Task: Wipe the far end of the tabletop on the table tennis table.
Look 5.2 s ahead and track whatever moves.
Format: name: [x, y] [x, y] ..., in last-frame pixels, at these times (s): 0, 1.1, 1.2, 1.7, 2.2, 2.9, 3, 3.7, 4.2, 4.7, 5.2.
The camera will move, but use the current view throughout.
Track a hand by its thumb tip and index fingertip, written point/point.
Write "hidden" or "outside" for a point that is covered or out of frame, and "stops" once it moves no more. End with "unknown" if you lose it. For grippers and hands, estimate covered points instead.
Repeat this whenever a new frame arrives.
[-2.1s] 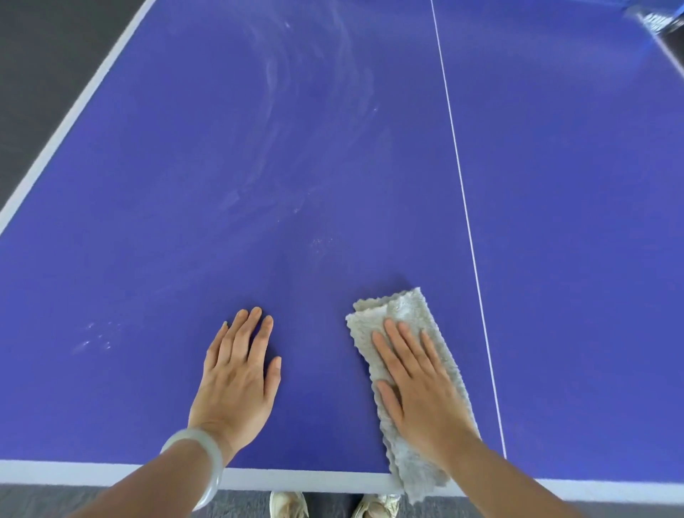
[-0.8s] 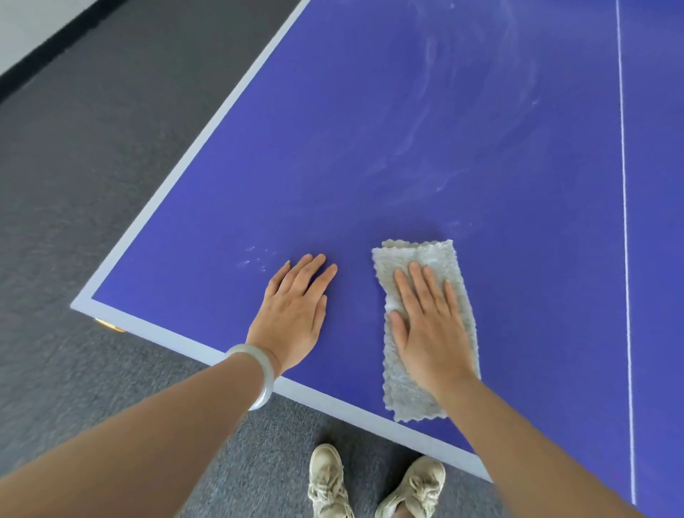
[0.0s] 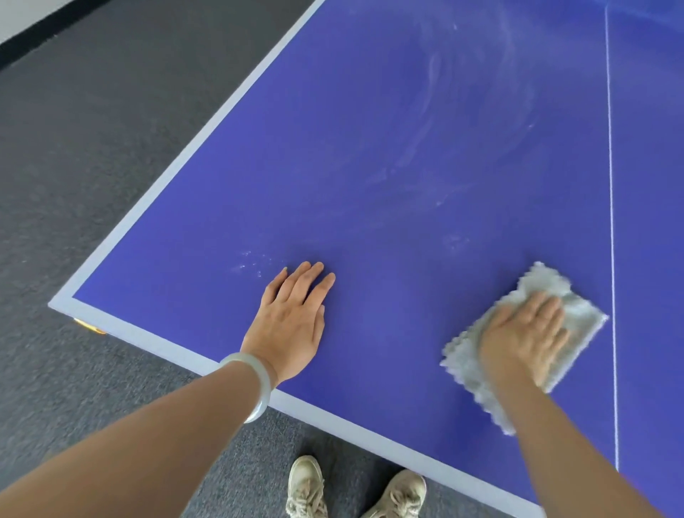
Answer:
grey folded cleaning cloth: [524, 342] [572, 310] [572, 297] [543, 279] [497, 268] [504, 284] [511, 289] [501, 254] [499, 293] [487, 302] [464, 280]
left hand: [316, 306]/[323, 279] [385, 273]/[378, 256] [425, 256]/[415, 235] [444, 250]/[424, 237] [443, 251]/[420, 238] [441, 248]/[422, 239] [441, 249]/[423, 240] [442, 248]/[422, 243] [439, 251]/[421, 241] [429, 254]/[430, 237] [416, 246]/[433, 218]
right hand: [518, 310]/[551, 301] [550, 282]/[573, 257] [552, 270]/[575, 246] [529, 253]/[539, 223] [482, 242]/[490, 214] [483, 260]/[486, 231] [489, 270]/[488, 240] [481, 226]/[497, 195] [478, 266]/[489, 237] [461, 295]/[453, 261] [443, 256]/[442, 229]

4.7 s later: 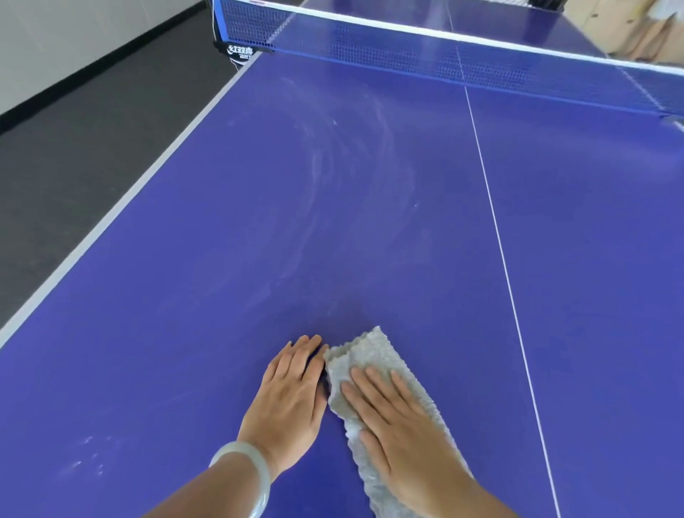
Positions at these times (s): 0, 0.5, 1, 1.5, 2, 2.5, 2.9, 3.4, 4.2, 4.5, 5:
grey folded cleaning cloth: [395, 427] [367, 402] [329, 362] [342, 416] [286, 450] [108, 496] [138, 505] outside [59, 477] [63, 497] outside
left hand: [320, 383]/[324, 355] [304, 376]/[318, 338] [269, 343]/[272, 313] [368, 394]/[358, 350] [315, 427]/[296, 378] [137, 466]/[110, 422] [166, 477]/[135, 428] [43, 484]/[5, 448] [72, 449]/[48, 406] [73, 469]/[45, 425] outside
right hand: [363, 426]/[351, 381] [336, 381]/[335, 343] [335, 318]/[330, 292] [386, 323]/[406, 294] [384, 326]/[404, 295] [388, 327]/[407, 297] [295, 372]/[325, 336] [274, 385]/[305, 342] [214, 394]/[230, 344] [165, 392]/[203, 348] [169, 390]/[204, 345]

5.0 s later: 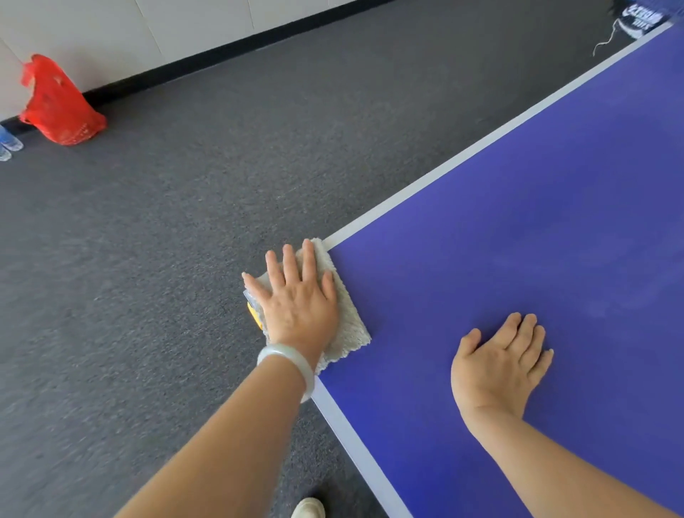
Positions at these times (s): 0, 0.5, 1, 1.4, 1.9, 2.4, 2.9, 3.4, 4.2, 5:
grey folded cleaning cloth: [308, 304] [330, 288] [421, 375] [435, 324] [439, 315] [424, 245] [437, 296] [490, 293] [677, 331] [598, 326]
left hand: [321, 273]/[302, 244] [358, 273]/[344, 238] [456, 376]/[452, 324] [411, 267]/[417, 235] [385, 249]/[385, 222] [383, 252]/[381, 232] [382, 251]/[381, 228] [387, 252]/[382, 229] [505, 240]/[499, 220] [512, 243]/[494, 225]
right hand: [479, 335]/[524, 320] [479, 335]/[523, 320] [478, 332]/[524, 317] [479, 327]/[523, 318] [436, 281]/[463, 255] [408, 219]/[421, 193] [417, 274]/[426, 237] [475, 264]/[492, 234] [663, 299]/outside [586, 296]/[598, 265]

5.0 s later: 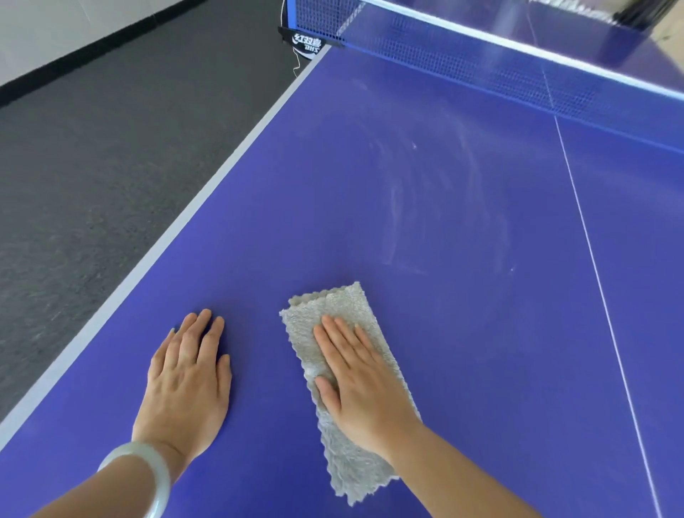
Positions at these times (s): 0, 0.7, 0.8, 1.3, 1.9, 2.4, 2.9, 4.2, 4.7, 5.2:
grey folded cleaning cloth: [351, 387] [324, 351] [340, 395] [317, 383] [401, 394] [424, 337] [530, 415] [557, 287] [550, 342] [452, 430]
left hand: [222, 356]/[212, 329] [222, 356]/[211, 328] [221, 357]/[211, 329] [220, 357]/[212, 331] [222, 357]/[213, 329] [307, 329]/[301, 301] [359, 304]/[349, 278] [358, 304]/[348, 277] [357, 302]/[352, 272] [342, 313]/[348, 286]
right hand: [320, 371]/[323, 326] [296, 330]/[307, 289] [308, 386]/[305, 339] [282, 372]/[283, 326] [371, 372]/[374, 329] [404, 309]/[430, 280] [508, 381]/[531, 350] [543, 262]/[566, 251] [534, 315]/[547, 293] [425, 405]/[431, 358]

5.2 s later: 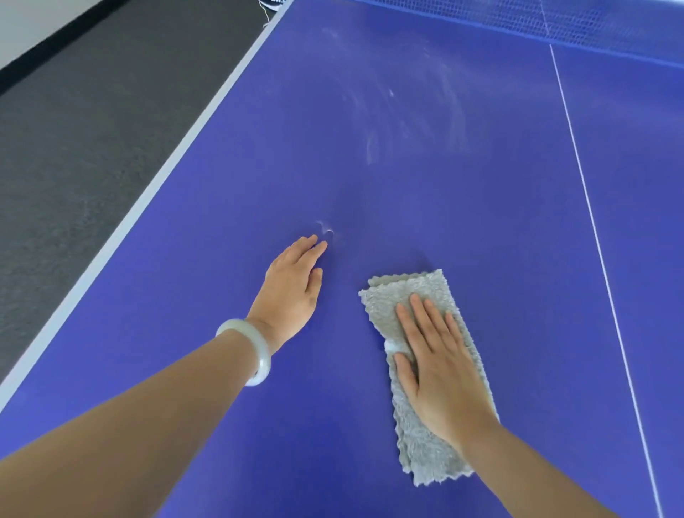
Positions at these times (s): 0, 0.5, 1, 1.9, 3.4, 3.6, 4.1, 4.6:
grey folded cleaning cloth: [430, 372] [366, 272] [456, 285] [446, 458] outside outside [226, 496] outside
left hand: [315, 268]/[320, 242] [213, 339]/[208, 299] [211, 339]/[208, 299] [211, 341]/[208, 301] [91, 492]/[128, 422] [88, 477]/[127, 412] [96, 475]/[132, 414] [76, 482]/[126, 428]
right hand: [402, 349]/[407, 305] [347, 246]/[376, 223] [432, 257]/[454, 235] [414, 436]/[420, 383] outside/[331, 480] outside/[351, 478] [211, 454]/[262, 404] [122, 498]/[194, 459]

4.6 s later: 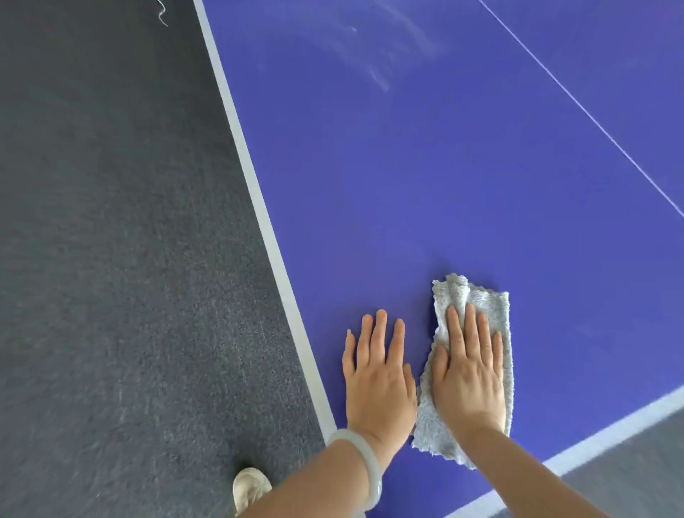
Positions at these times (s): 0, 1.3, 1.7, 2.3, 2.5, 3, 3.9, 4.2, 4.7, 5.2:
grey folded cleaning cloth: [467, 370] [343, 287] [437, 428] [365, 323] [405, 416] [323, 179] [328, 131] [378, 117] [321, 96] [324, 101]
left hand: [404, 369]/[399, 329] [325, 247]/[340, 229] [324, 249]/[344, 226] [321, 192]/[341, 180] [312, 143]/[336, 136] [308, 138]/[335, 138] [298, 70]/[316, 67] [297, 72]/[314, 70] [293, 65]/[314, 68] [344, 95]/[355, 78]
right hand: [448, 347]/[459, 309] [337, 259]/[366, 241] [437, 395]/[477, 384] [368, 296]/[404, 289] [426, 378]/[468, 413] [329, 157]/[362, 150] [324, 109]/[355, 102] [379, 91]/[412, 94] [319, 74]/[352, 67] [430, 96]/[458, 98]

